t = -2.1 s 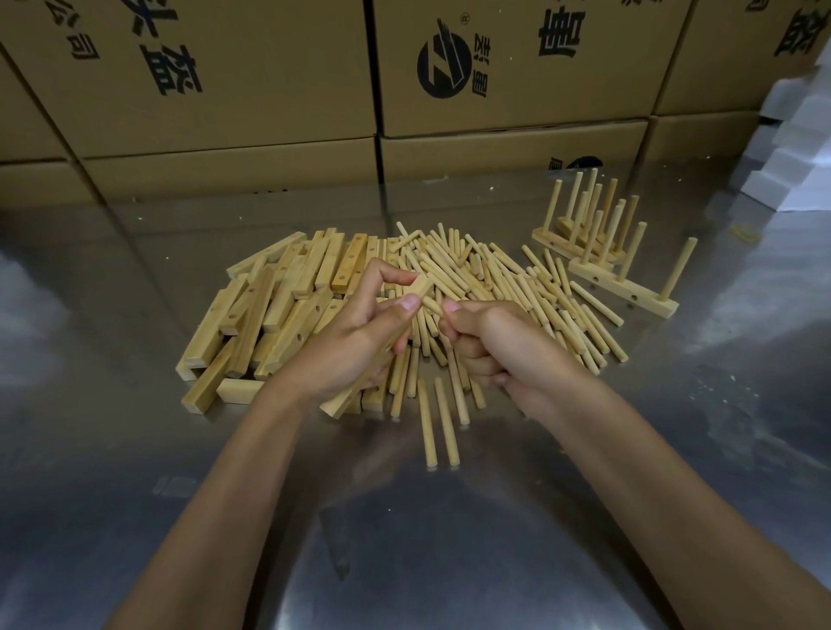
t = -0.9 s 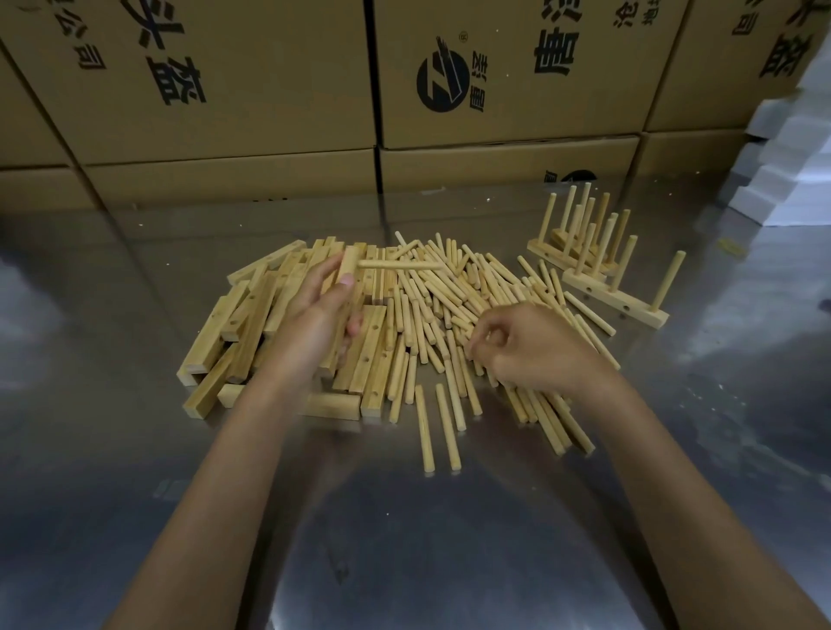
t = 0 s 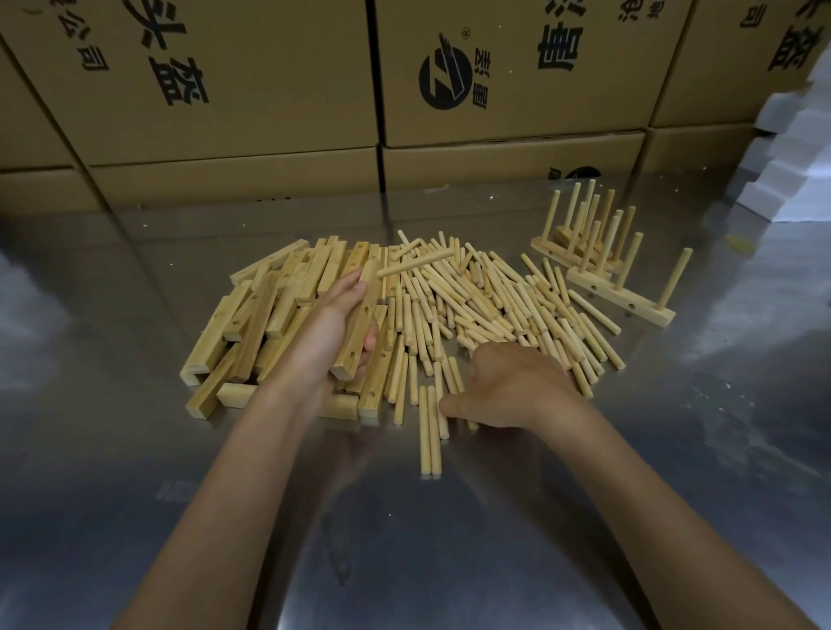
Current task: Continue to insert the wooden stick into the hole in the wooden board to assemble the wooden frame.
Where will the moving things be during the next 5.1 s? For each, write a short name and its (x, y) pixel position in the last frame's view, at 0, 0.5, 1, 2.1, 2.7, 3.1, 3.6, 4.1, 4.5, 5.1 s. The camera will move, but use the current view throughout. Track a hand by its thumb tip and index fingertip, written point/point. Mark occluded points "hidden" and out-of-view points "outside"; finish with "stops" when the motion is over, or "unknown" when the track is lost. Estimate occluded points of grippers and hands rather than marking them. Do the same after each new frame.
wooden board with three holes: (357, 318) (362, 317) (382, 325) (392, 326) (323, 307) (348, 303) (353, 301) (361, 300) (368, 293) (374, 294)
round wooden stick: (415, 262) (420, 265) (447, 270) (465, 281) (358, 232) (396, 232) (407, 244) (415, 257) (426, 246) (432, 246)
round wooden stick: (462, 392) (437, 316) (430, 319) (437, 329) (356, 265) (391, 271) (404, 287) (411, 301) (420, 298) (427, 297)
round wooden stick: (441, 400) (441, 400) (441, 400) (441, 400) (446, 403) (406, 326) (397, 343) (399, 351) (408, 351) (417, 352)
left hand: (362, 285)/(367, 266) (367, 287)/(372, 269) (390, 289)/(399, 267) (404, 285)/(415, 258) (315, 279)/(338, 282) (348, 278)/(362, 273) (347, 273)/(359, 251) (353, 271)/(360, 245) (357, 269)/(367, 238) (365, 271)/(373, 241)
right hand: (438, 399)/(480, 400) (445, 327)/(443, 333) (419, 321)/(419, 312) (420, 322)/(436, 333) (432, 391)/(462, 396) (412, 330)/(409, 325) (401, 347)/(388, 333) (402, 352)/(393, 348) (403, 345)/(394, 358) (402, 345)/(398, 363)

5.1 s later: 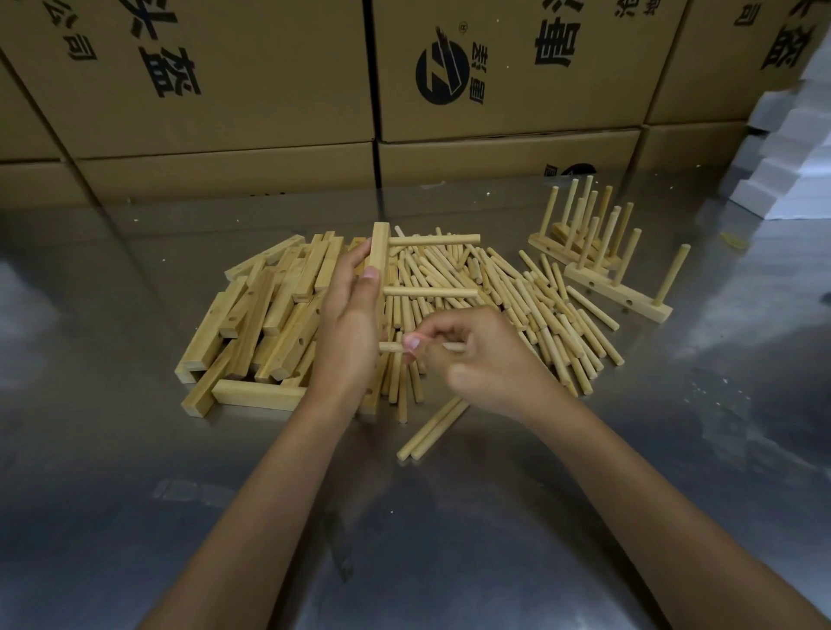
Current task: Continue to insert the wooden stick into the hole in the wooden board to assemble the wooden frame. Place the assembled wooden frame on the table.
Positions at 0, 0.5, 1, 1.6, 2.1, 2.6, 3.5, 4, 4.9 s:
wooden board with three holes: (377, 288) (384, 284) (467, 273) (616, 298) (601, 289) (594, 269) stops
wooden board with three holes: (366, 346) (366, 346) (366, 346) (366, 346) (366, 346) (366, 346) (366, 346) (363, 364) (361, 317)
round wooden stick: (434, 240) (367, 205) (449, 201) (594, 246) (582, 239) (573, 223) stops
round wooden stick: (430, 292) (413, 237) (500, 230) (632, 267) (618, 258) (607, 239) stops
round wooden stick: (423, 347) (461, 267) (552, 255) (676, 286) (658, 276) (642, 252) stops
left hand: (365, 266)/(373, 235) (380, 275)/(349, 256) (425, 292)/(389, 265) (415, 305)/(407, 282) (422, 312)/(418, 292) (417, 312)/(416, 292) (303, 286)/(325, 276) (308, 287)/(332, 276) (370, 291)/(386, 300)
right hand: (404, 340)/(399, 359) (415, 314)/(419, 310) (500, 299)/(507, 291) (643, 315)/(657, 314) (631, 306)/(638, 308) (619, 282)/(631, 277) (378, 371)/(345, 346) (379, 384)/(373, 372) (370, 330)/(359, 297)

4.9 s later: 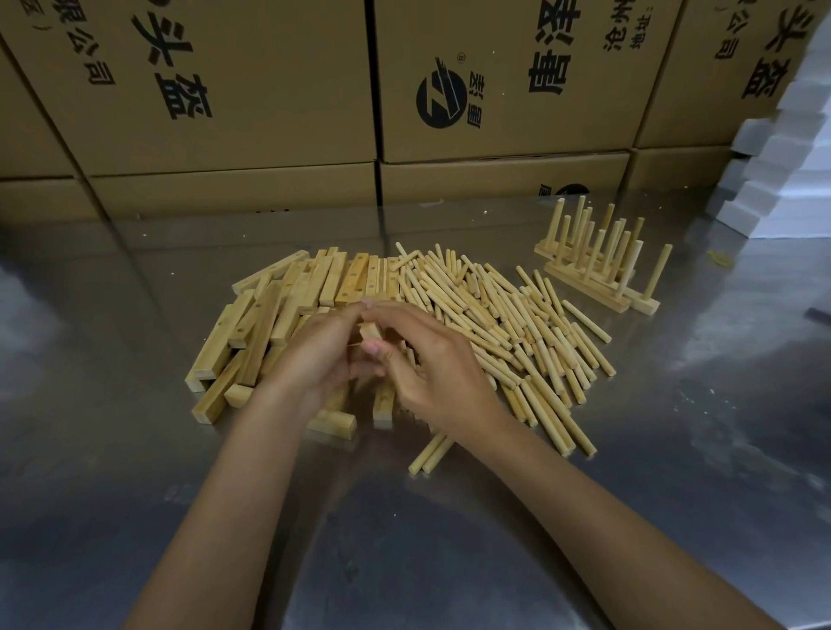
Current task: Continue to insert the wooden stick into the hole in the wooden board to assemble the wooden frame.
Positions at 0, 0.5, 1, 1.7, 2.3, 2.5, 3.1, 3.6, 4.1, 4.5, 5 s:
wooden board with three holes: (367, 327) (358, 311) (355, 333) (382, 331) (400, 335) (405, 338) (408, 339) (338, 322) (352, 325) (365, 327) (371, 327)
round wooden stick: hidden hidden (479, 344) (456, 296) (462, 304) (467, 307) (473, 328) (389, 275) (402, 263) (429, 280) (434, 281)
round wooden stick: hidden hidden hidden hidden hidden hidden hidden (489, 339) (412, 329) stops
left hand: (374, 304)/(388, 313) (362, 302)/(364, 297) (361, 303)/(380, 286) (398, 293)/(408, 274) (418, 300)/(422, 266) (422, 303)/(427, 266) (427, 311)/(437, 272) (341, 286)/(338, 266) (357, 291)/(370, 283) (377, 292)/(382, 268) (376, 288)/(385, 261)
right hand: (374, 340)/(365, 309) (462, 342)/(464, 342) (458, 336)/(467, 347) (438, 292)/(432, 285) (449, 301)/(441, 297) (452, 300)/(439, 304) (451, 315)/(438, 330) (478, 327)/(482, 344) (404, 334)/(400, 332) (406, 333)/(395, 318) (408, 332)/(397, 327)

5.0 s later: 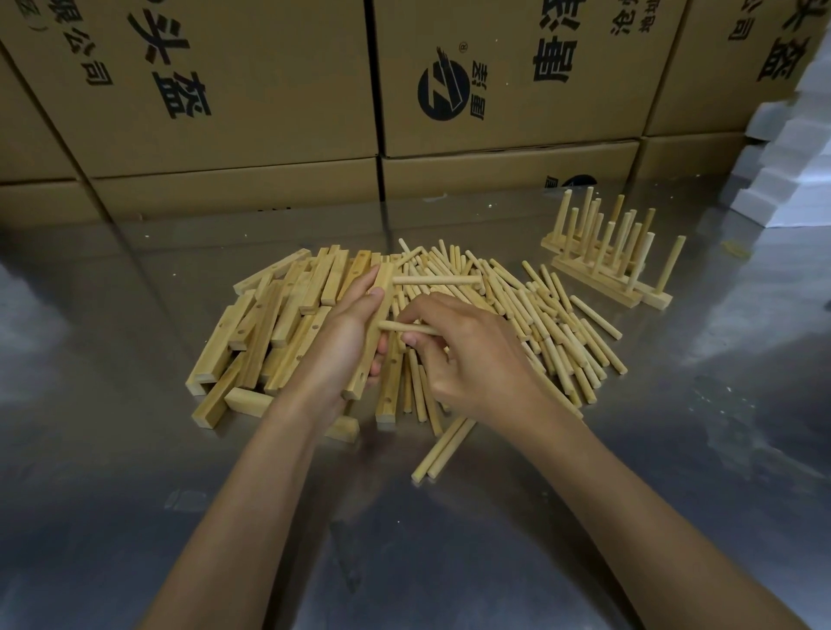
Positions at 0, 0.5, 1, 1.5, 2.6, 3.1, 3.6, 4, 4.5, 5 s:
wooden board with three holes: (371, 329) (393, 332) (346, 316) (319, 320) (352, 332) (345, 324) (351, 318) (363, 310) (362, 301) (438, 294)
round wooden stick: (436, 279) (461, 290) (395, 267) (366, 271) (396, 273) (394, 267) (402, 262) (421, 261) (377, 218) (427, 220)
round wooden stick: (418, 329) (440, 339) (398, 311) (369, 310) (400, 307) (396, 308) (404, 309) (416, 313) (407, 260) (470, 249)
round wooden stick: (441, 446) (441, 446) (441, 446) (446, 435) (396, 350) (388, 360) (394, 363) (407, 369) (441, 302) (514, 279)
round wooden stick: (454, 444) (454, 444) (454, 444) (455, 432) hidden hidden hidden hidden (448, 389) (448, 389)
left hand: (377, 288)/(386, 259) (399, 287)/(402, 251) (344, 279)/(337, 252) (314, 282)/(311, 260) (355, 299)/(366, 286) (342, 290)/(343, 266) (346, 284)/(346, 252) (363, 277)/(359, 235) (360, 275)/(333, 242) (412, 288)/(351, 249)
right hand: (410, 333)/(399, 328) (418, 327)/(405, 348) (451, 292)/(444, 292) (456, 448)/(439, 439) (399, 359)/(376, 350) (392, 360)/(370, 351) (392, 362)/(377, 363) (391, 363)/(389, 379) (399, 341)/(397, 336) (463, 321)/(470, 309)

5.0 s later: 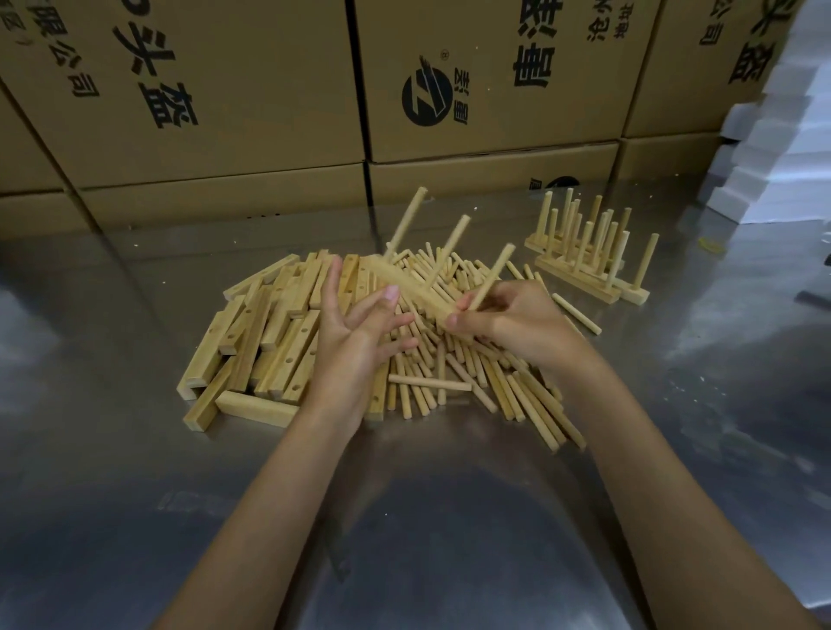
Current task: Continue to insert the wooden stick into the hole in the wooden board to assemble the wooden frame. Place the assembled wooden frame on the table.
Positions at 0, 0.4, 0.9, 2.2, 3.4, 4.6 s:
wooden board with three holes: (418, 294) (581, 293) (571, 295) (565, 293) stops
wooden board with three holes: (378, 374) (378, 374) (378, 374) (348, 342) (355, 349) (366, 350)
round wooden stick: (405, 223) (559, 241) (548, 244) stops
round wooden stick: (447, 251) (594, 257) (577, 258) stops
round wooden stick: (491, 278) (627, 275) (606, 277) stops
round wooden stick: hidden hidden hidden hidden (425, 314) (436, 327)
left hand: (395, 289)/(336, 253) (384, 291)/(358, 277) (376, 306)/(366, 288) (352, 307)/(358, 304) (378, 303)/(391, 293) (394, 311)/(408, 285)
right hand: (446, 320)/(453, 308) (608, 312)/(607, 309) (603, 320)/(606, 303) (367, 360)/(340, 334) (417, 319)/(413, 310) (422, 320)/(424, 347)

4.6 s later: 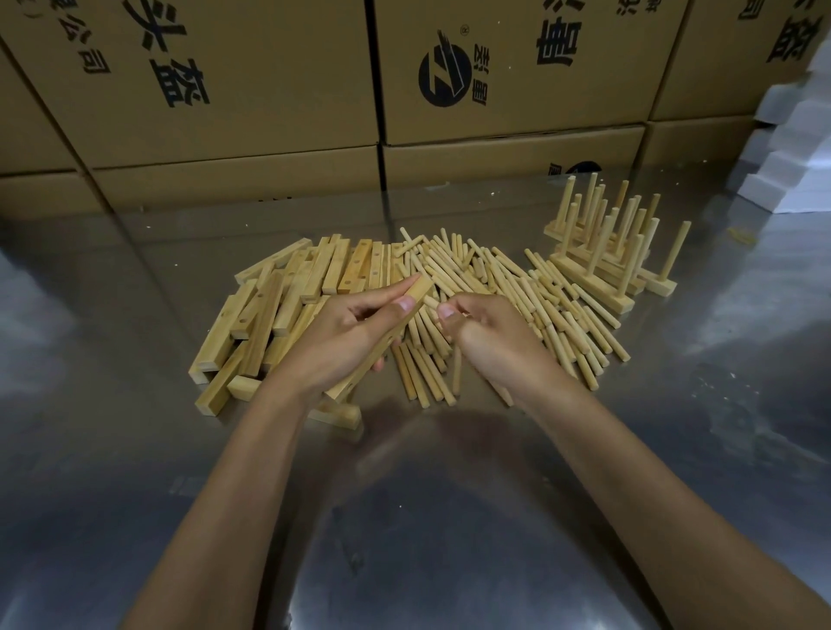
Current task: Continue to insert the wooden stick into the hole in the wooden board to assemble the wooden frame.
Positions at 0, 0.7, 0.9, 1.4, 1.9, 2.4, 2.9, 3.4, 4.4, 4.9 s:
wooden board with three holes: (382, 338) (340, 320) (348, 315) (358, 314) (379, 312) (386, 316) (384, 316) (388, 326) (323, 303) (330, 305)
round wooden stick: (454, 316) (375, 260) (379, 247) (394, 241) (440, 264) (451, 270) (452, 281) (457, 292) (354, 234) (354, 228)
round wooden stick: (456, 368) (456, 368) (457, 353) (471, 332) (426, 307) (441, 311) (432, 324) (432, 331) (357, 264) (352, 257)
left hand: (412, 297)/(426, 270) (336, 293)/(355, 290) (347, 296)/(375, 296) (358, 291)/(389, 294) (387, 287)/(399, 308) (399, 288)/(414, 303) (398, 289)/(410, 300) (399, 297)/(418, 309) (319, 278)/(346, 286) (326, 281)/(359, 290)
right hand: (440, 308)/(441, 336) (434, 354)/(466, 368) (436, 362)/(470, 376) (452, 316)/(467, 330) (425, 312)/(407, 292) (432, 307)/(417, 322) (425, 312)/(411, 342) (420, 318)/(419, 352) (462, 298)/(446, 309) (425, 314)/(434, 320)

